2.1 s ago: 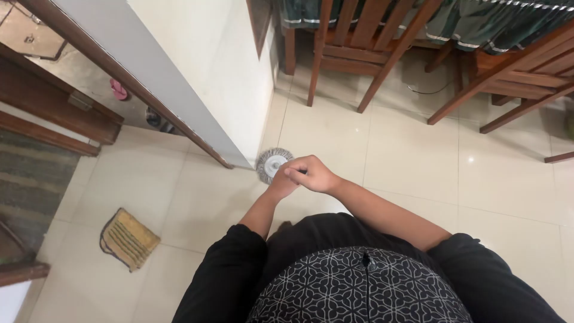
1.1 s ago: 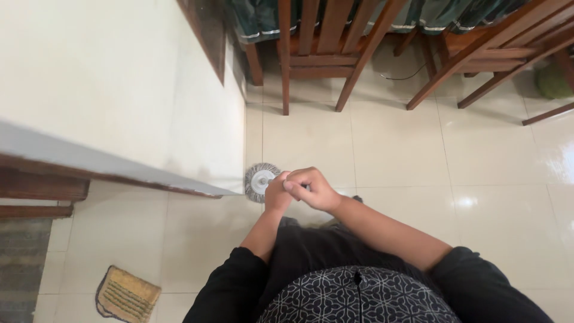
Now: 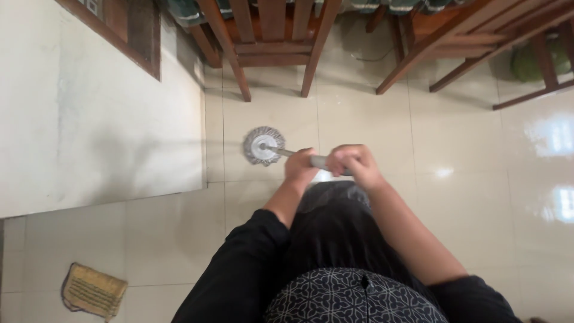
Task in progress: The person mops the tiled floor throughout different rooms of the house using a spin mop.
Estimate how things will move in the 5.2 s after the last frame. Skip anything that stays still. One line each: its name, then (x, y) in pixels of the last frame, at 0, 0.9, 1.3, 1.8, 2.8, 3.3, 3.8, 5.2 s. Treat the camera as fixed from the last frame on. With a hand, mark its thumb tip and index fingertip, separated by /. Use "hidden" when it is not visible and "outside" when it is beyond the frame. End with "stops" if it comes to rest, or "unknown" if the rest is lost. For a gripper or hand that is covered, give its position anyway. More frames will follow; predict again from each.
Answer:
grey spin mop: (265, 146) (338, 203) (459, 214) (352, 215) (474, 283) (439, 282) (442, 257) (400, 253)
left hand: (319, 163)/(314, 161) (389, 235)/(386, 230) (480, 267)/(484, 260) (384, 243)/(384, 237) outside (447, 321)/(450, 319) (439, 289)/(443, 287) (393, 274)/(396, 269)
right hand: (338, 153)/(338, 170) (447, 258)/(434, 261) (558, 308)/(545, 315) (438, 276)/(428, 276) outside outside outside outside

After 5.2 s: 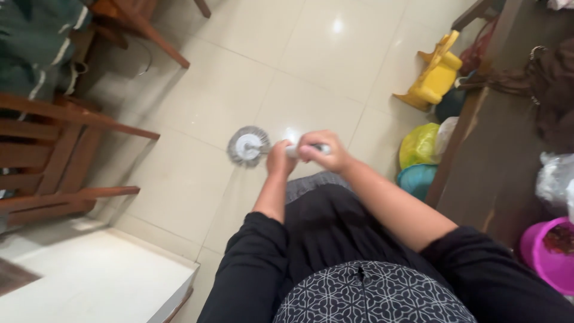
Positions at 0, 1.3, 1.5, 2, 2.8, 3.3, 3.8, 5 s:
grey spin mop: (250, 147) (392, 163) (364, 181) (295, 196) (382, 228) (228, 259) (255, 282) outside
left hand: (295, 152)/(292, 147) (451, 207)/(452, 200) (430, 193)/(429, 188) (339, 203)/(341, 198) (439, 261)/(433, 248) (268, 259)/(268, 251) (307, 285)/(309, 281) outside
right hand: (301, 150)/(304, 158) (518, 246)/(522, 256) (529, 220)/(507, 223) (391, 227)/(393, 235) (515, 313)/(500, 314) outside/(273, 320) outside outside

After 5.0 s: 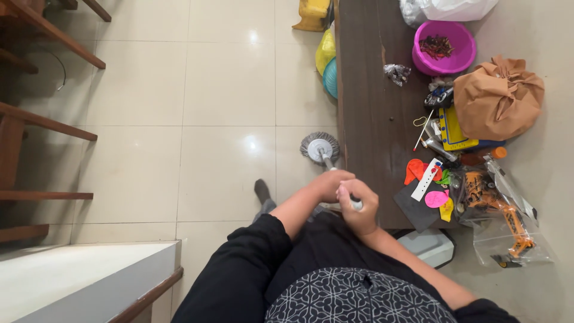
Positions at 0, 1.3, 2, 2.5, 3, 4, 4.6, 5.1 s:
grey spin mop: (321, 150) (286, 122) (297, 113) (304, 142) (270, 183) (168, 195) (249, 176) (191, 172)
left hand: (350, 193)/(349, 185) (272, 211)/(272, 182) (286, 215)/(287, 187) (291, 218)/(293, 191) (294, 227)/(299, 199) (233, 204)/(224, 204) (330, 185)/(324, 179) (269, 177)/(266, 171)
right hand: (342, 186)/(341, 191) (295, 175)/(293, 175) (315, 167)/(311, 166) (310, 199)/(308, 196) (285, 250)/(282, 250) (224, 221)/(225, 218) (340, 178)/(340, 190) (262, 184)/(260, 187)

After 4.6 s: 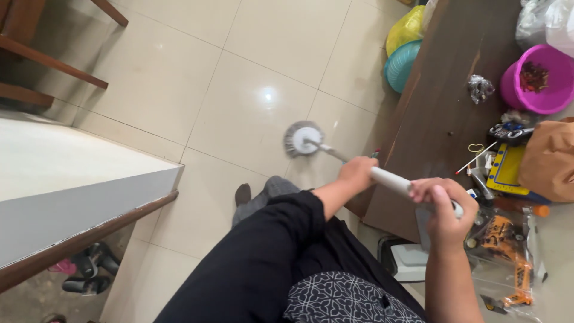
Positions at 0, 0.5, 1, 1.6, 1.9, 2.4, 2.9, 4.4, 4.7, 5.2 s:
grey spin mop: (307, 140) (248, 112) (114, 121) (207, 182) (282, 185) (215, 249) (217, 284) outside (318, 320) outside
left hand: (377, 179)/(374, 171) (317, 147)/(317, 139) (200, 148)/(198, 142) (299, 186)/(298, 182) (358, 201)/(362, 199) (291, 220)/(290, 216) (298, 233)/(296, 231) (342, 299)/(335, 296) (397, 285)/(394, 281) (326, 281)/(327, 277)
right hand: (433, 190)/(422, 201) (344, 163)/(339, 163) (193, 176)/(187, 179) (338, 221)/(331, 226) (417, 263)/(407, 265) (335, 266)/(333, 273) (344, 283)/(341, 290) outside outside outside

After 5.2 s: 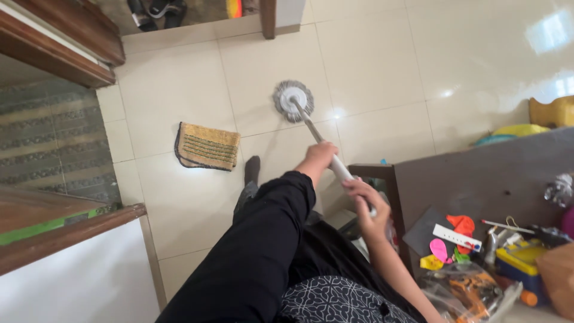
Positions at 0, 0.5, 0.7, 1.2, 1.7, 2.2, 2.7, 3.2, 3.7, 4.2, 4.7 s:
grey spin mop: (294, 100) (221, 20) outside (59, 32) (57, 63) (62, 105) (121, 27) (83, 42) (143, 12) outside outside
left hand: (330, 159)/(333, 157) (264, 91)/(269, 87) (230, 69)/(234, 65) (160, 84)/(148, 82) (162, 92)/(150, 95) (165, 110)/(153, 117) (224, 53)/(218, 53) (176, 70)/(179, 70) (243, 50)/(239, 49) (170, 40)/(169, 38) (240, 42)/(233, 48)
right hand: (359, 196)/(352, 195) (262, 100)/(259, 101) (223, 63)/(221, 65) (133, 57)/(132, 60) (132, 60)/(131, 63) (130, 77)/(129, 81) (207, 15)/(203, 21) (170, 31)/(168, 34) outside/(227, 15) (140, 3)/(150, 17) (235, 14)/(233, 27)

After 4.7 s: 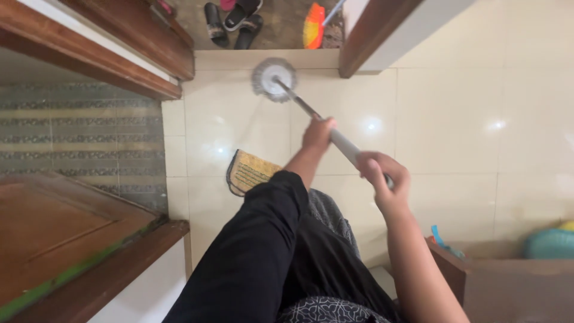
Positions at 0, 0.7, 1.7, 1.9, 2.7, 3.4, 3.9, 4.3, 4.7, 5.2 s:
grey spin mop: (276, 80) (289, 204) (242, 239) (209, 241) (232, 250) (122, 263) (237, 270) (370, 240) (390, 235) (420, 168)
left hand: (334, 123)/(320, 119) (345, 215)/(343, 209) (317, 234)/(315, 230) (278, 231)/(276, 226) (313, 236)/(309, 231) (214, 253)/(205, 253) (325, 254)/(323, 254) (436, 307)/(440, 281) (451, 294)/(459, 285) (419, 243)/(435, 244)
right hand: (370, 161)/(359, 165) (403, 292)/(395, 294) (366, 314)/(360, 317) (309, 294)/(302, 298) outside outside outside outside outside (506, 288)/(508, 279)

